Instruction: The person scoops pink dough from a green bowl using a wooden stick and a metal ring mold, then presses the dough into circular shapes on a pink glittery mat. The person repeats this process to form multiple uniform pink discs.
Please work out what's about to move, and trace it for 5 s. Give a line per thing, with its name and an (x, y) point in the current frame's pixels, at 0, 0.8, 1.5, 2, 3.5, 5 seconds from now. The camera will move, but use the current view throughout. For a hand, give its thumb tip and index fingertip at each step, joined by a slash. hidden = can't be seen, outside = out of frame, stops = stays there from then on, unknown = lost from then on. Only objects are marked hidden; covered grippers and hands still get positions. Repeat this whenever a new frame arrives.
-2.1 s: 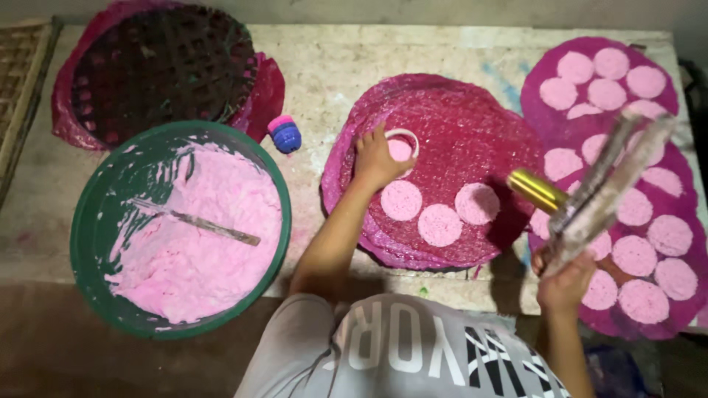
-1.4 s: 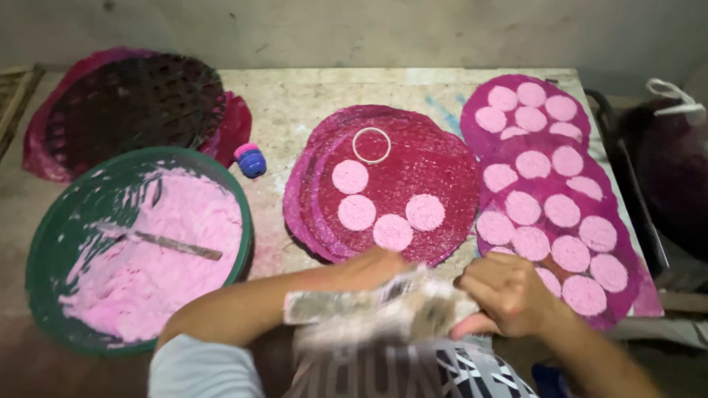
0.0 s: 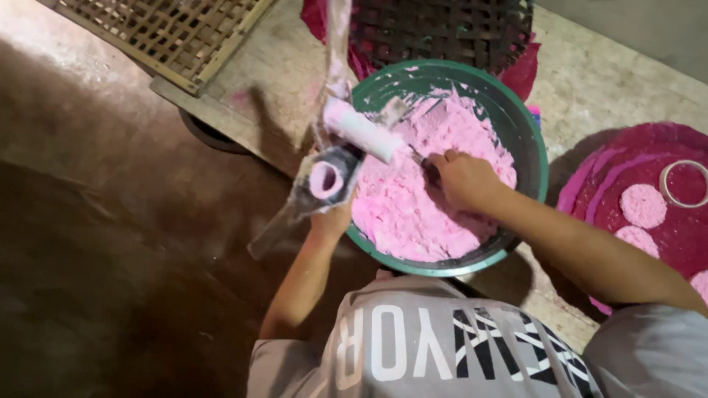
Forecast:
wooden dough press with brass barrel: (332, 160) (342, 175) (317, 124) (370, 172) (371, 164) (359, 152)
wooden scooping stick: (420, 159) (461, 137) (473, 148) (423, 180) (431, 171) (415, 177)
left hand: (354, 184)/(350, 175) (365, 192)/(355, 172) (345, 151)/(320, 105) (398, 182)/(392, 145) (379, 179)/(377, 135) (360, 152)/(346, 107)
right hand: (432, 184)/(431, 162) (482, 145)/(474, 139) (509, 169)/(499, 153) (446, 184)/(427, 169) (478, 193)/(471, 179) (455, 199)/(448, 182)

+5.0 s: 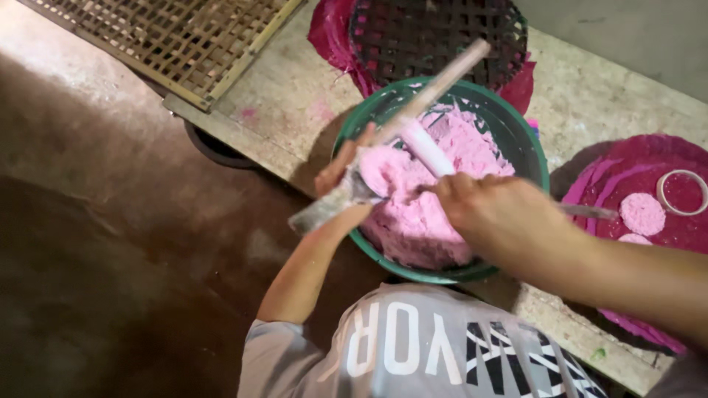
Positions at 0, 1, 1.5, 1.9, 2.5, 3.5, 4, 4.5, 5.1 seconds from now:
wooden dough press with brass barrel: (374, 166) (337, 122) (301, 107) (310, 149) (303, 173) (661, 343) outside outside outside
wooden scooping stick: (429, 190) (398, 187) (422, 201) (462, 230) (464, 230) (472, 211) stops
stack of dark pink glittery mats: (642, 227) (642, 227) (642, 227) (642, 227) (642, 227) (642, 227) (642, 227) (637, 226) (626, 231)
left hand: (374, 166)/(362, 122) (359, 137)/(327, 104) (327, 143)/(325, 138) (338, 182)/(333, 167) (332, 206)/(330, 187) (630, 345)/(648, 331) (694, 315)/outside (578, 161)/(579, 150) (573, 254)/(560, 227)
right hand: (472, 212)/(464, 195) (422, 209)/(409, 187) (447, 231)/(432, 216) (500, 272)/(476, 268) (511, 276)/(503, 240) (706, 390)/outside outside outside outside

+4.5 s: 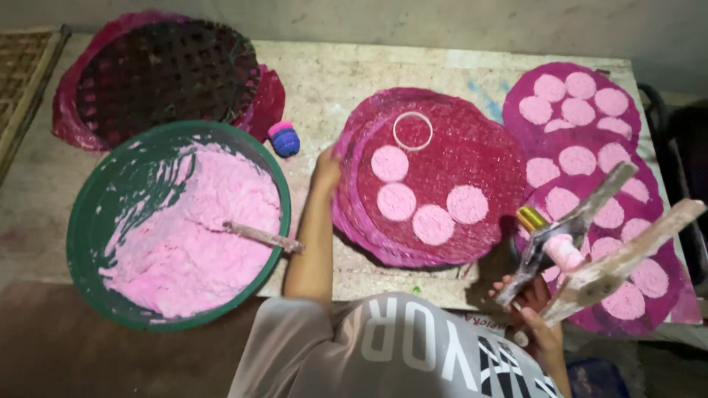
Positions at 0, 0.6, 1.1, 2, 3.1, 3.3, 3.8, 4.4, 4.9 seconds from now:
wooden dough press with brass barrel: (570, 256) (538, 230) (544, 223) (525, 205) (574, 229) (534, 218) (440, 204) (417, 174) (427, 181)
stack of dark pink glittery mats: (426, 177) (418, 186) (429, 180) (423, 180) (441, 194) (432, 191) stops
left hand: (340, 149)/(342, 138) (365, 233)/(356, 211) (357, 218)/(347, 197) (389, 217)/(357, 189) (378, 235)/(382, 221) (370, 212)/(347, 186) (363, 149)/(400, 125) (341, 126)/(353, 116) (358, 134)/(370, 127)
right hand: (523, 311)/(526, 269) (502, 289)/(500, 247) (502, 283)/(508, 240) (537, 266)/(506, 224) (563, 293)/(533, 250) (549, 272)/(507, 240) (501, 226)/(471, 260) (458, 184)/(461, 226) (464, 189)/(472, 234)

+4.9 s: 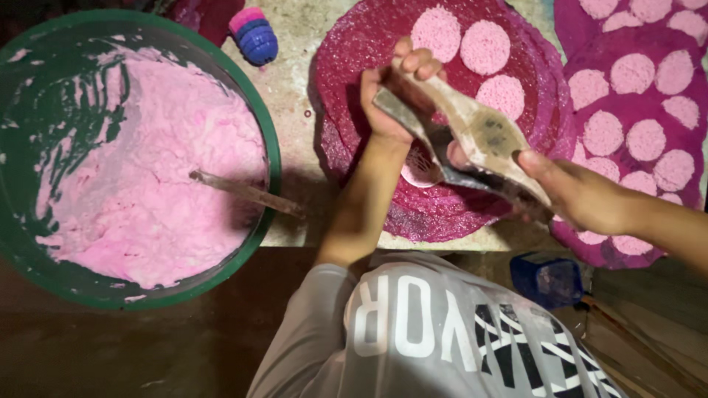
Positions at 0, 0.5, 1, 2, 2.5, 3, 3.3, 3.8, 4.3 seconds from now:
wooden dough press with brass barrel: (473, 144) (455, 142) (478, 130) (595, 193) (585, 188) (436, 152) (399, 115) (398, 111) (392, 122)
white ring mold: (420, 167) (420, 167) (420, 167) (436, 160) (394, 134) (376, 146) stops
left hand: (374, 69)/(396, 60) (366, 48)/(386, 47) (382, 37)/(409, 30) (436, 194)/(422, 115) (400, 168)/(369, 93) (312, 61)/(363, 56) (263, 50)/(293, 61) (279, 51)/(303, 61) (275, 54)/(301, 65)
right hand: (521, 154)/(512, 201) (503, 157)/(496, 201) (520, 140)/(519, 192) (617, 259)/(550, 225) (610, 250)/(543, 205) (487, 147)/(475, 189) (444, 115)/(464, 158) (440, 112)/(458, 140) (435, 117)/(452, 159)

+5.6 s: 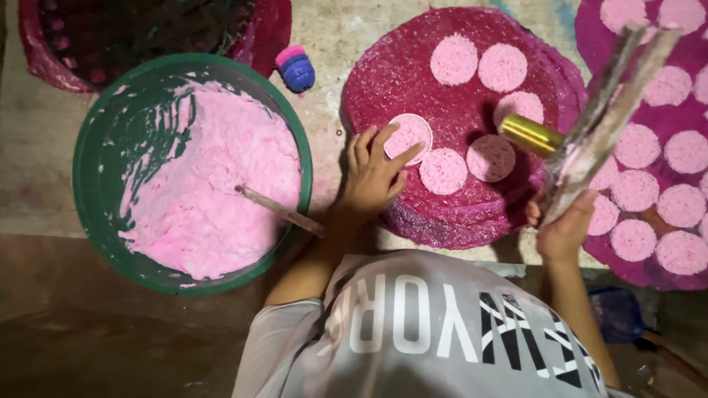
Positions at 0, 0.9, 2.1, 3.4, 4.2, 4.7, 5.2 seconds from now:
wooden dough press with brass barrel: (581, 149) (623, 168) (632, 192) outside (147, 249) (104, 264) (108, 270)
white ring mold: (407, 139) (411, 139) (462, 112) (445, 141) stops
wooden scooping stick: (280, 210) (280, 210) (280, 210) (280, 210) (280, 210) (265, 217) (236, 224)
left hand: (403, 172)/(422, 145) (405, 174)/(422, 153) (461, 143)/(449, 69) outside/(396, 374) (158, 292)/(166, 285) (130, 302)/(124, 292) (129, 303)/(127, 294)
right hand: (595, 193)/(545, 193) (629, 215)/(580, 204) (630, 235)/(584, 219) outside/(474, 372) (153, 239)/(112, 222) (273, 236)/(283, 227) (268, 258)/(240, 237)

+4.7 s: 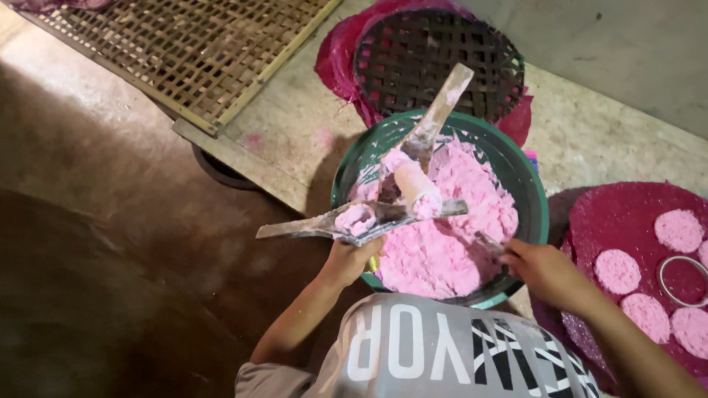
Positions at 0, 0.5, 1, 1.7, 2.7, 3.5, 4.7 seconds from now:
wooden dough press with brass barrel: (387, 201) (391, 206) (385, 211) (384, 189) (369, 165) (357, 133) (378, 175)
wooden scooping stick: (489, 243) (525, 227) (485, 198) (428, 204) (408, 142) (417, 203) (465, 197)
left hand: (380, 239)/(381, 229) (385, 239)/(386, 231) (391, 253)/(392, 239) (404, 201)/(401, 163) (381, 181)/(374, 167) (372, 155)/(360, 126) (397, 196)/(392, 158)
right hand: (507, 259)/(513, 257) (564, 263)/(560, 234) (508, 231)/(504, 204) (456, 215)/(432, 188) (486, 206)/(448, 163) (457, 229)/(443, 200) (538, 223)/(507, 192)

